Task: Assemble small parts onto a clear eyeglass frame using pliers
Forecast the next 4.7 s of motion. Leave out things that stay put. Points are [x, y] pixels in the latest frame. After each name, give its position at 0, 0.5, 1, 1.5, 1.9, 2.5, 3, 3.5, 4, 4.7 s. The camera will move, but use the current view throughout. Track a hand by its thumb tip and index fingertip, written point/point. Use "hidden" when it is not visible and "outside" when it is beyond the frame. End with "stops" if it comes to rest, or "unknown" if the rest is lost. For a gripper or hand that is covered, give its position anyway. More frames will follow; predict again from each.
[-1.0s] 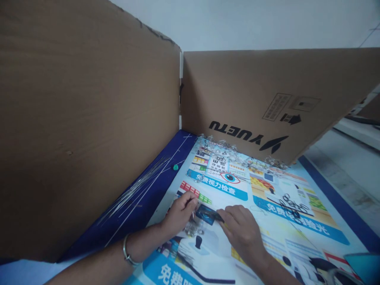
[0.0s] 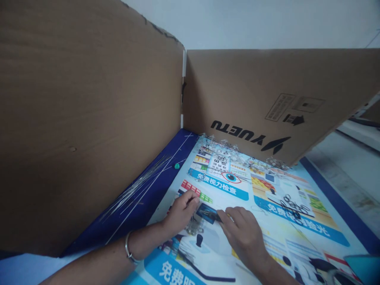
left hand: [198, 198]/[197, 206] [199, 198]/[199, 206] [203, 204]/[200, 212] [204, 207]/[200, 210] [203, 210]/[200, 210] [203, 205]/[202, 204] [202, 209]/[202, 210] [203, 203]/[198, 204] [201, 203]/[198, 206] [205, 208]/[203, 210]
right hand: [223, 219]/[218, 213] [220, 219]/[218, 212] [220, 217]/[219, 211] [220, 217]/[218, 211] [219, 218]/[217, 212] [219, 217]/[217, 212] [219, 218]/[217, 212] [220, 222]/[218, 215] [219, 221]/[219, 214] [212, 222]/[212, 224]

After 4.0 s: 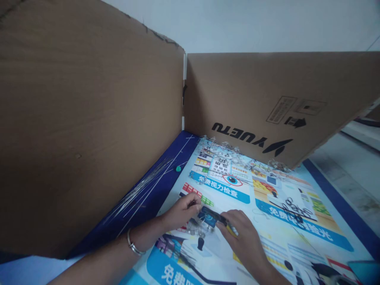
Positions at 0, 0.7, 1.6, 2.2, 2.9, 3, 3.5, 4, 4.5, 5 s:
right hand: [220, 224]/[220, 217] [212, 225]/[213, 227] [223, 224]/[222, 219] [222, 224]/[219, 219] [219, 227]/[217, 225] [219, 227]/[216, 225] [220, 226]/[218, 225] [221, 224]/[221, 220] [221, 224]/[222, 222] [222, 224]/[223, 224]

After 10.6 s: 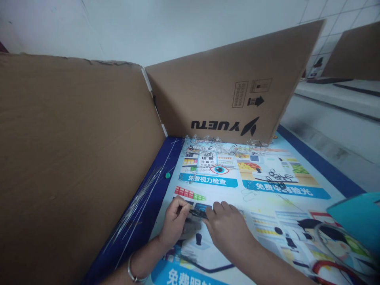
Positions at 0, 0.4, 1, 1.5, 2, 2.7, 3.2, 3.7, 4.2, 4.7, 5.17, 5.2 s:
yellow-and-black pliers: [205, 215] [204, 215] [206, 215] [207, 215] [208, 214] [208, 209] stops
left hand: [189, 204]/[187, 212] [189, 205]/[187, 212] [188, 204]/[187, 212] [188, 204]/[187, 212] [189, 204]/[186, 212] [184, 200]/[184, 208] [188, 203]/[186, 211] [190, 207]/[187, 217] [192, 208]/[193, 215] [194, 210]/[196, 217] [189, 204]/[191, 211] [189, 204]/[190, 211]

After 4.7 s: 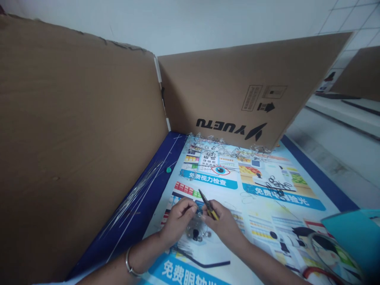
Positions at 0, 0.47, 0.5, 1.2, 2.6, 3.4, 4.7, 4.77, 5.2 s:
clear eyeglass frame: [197, 221] [193, 215] [193, 214] [194, 218] [189, 213] stops
left hand: [196, 207]/[197, 213] [191, 200]/[192, 208] [191, 200]/[192, 207] [194, 204]/[193, 208] [185, 196]/[188, 200] [184, 199]/[188, 201] [186, 202]/[191, 204] stops
right hand: [204, 216]/[205, 213] [205, 216]/[205, 214] [205, 215]/[205, 214] [204, 216]/[202, 216] [209, 210]/[208, 204] [211, 210]/[211, 207] [211, 211]/[212, 210] stops

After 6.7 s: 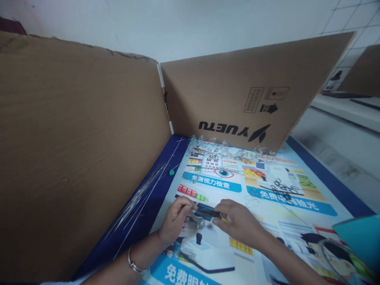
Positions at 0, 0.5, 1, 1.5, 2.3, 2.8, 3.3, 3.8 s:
yellow-and-black pliers: [216, 215] [217, 218] [217, 219] [217, 219] [217, 219] [217, 219] [216, 220] [225, 205]
clear eyeglass frame: [194, 219] [193, 222] [193, 223] [193, 224] [193, 224] [193, 223] [192, 225] [224, 218]
right hand: [215, 220]/[215, 217] [214, 226]/[215, 223] [214, 227]/[215, 225] [214, 228]/[215, 226] [214, 227]/[215, 226] [213, 227]/[214, 226] [212, 229]/[215, 229] [224, 208]/[223, 205]

